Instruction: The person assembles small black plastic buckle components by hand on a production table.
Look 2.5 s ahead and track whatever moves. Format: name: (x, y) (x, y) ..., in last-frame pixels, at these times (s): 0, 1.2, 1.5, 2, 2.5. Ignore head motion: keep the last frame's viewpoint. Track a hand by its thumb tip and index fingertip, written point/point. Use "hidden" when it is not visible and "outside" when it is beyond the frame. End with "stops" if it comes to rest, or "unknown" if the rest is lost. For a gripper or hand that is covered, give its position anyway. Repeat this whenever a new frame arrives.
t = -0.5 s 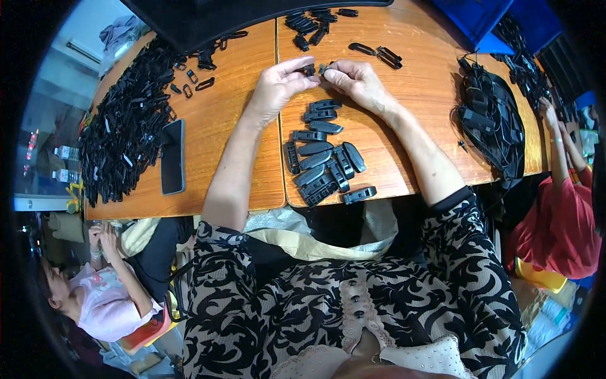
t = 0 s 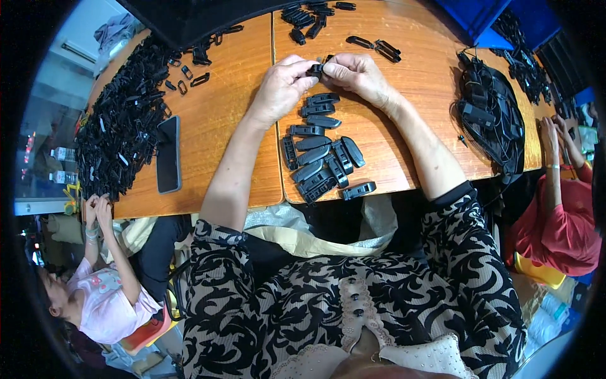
black plastic buckle piece: (314, 70) (345, 62) (316, 61) (305, 61) (320, 70)
black plastic buckle loop: (360, 42) (357, 39) (347, 53) (341, 69) hidden
left hand: (314, 81)/(319, 69) (325, 67)/(340, 51) (317, 67)/(323, 54) (312, 72)/(312, 62) (320, 79)/(324, 65)
right hand: (323, 67)/(324, 80) (348, 39)/(353, 45) (343, 52)/(359, 54) (354, 68)/(335, 55) (326, 72)/(326, 76)

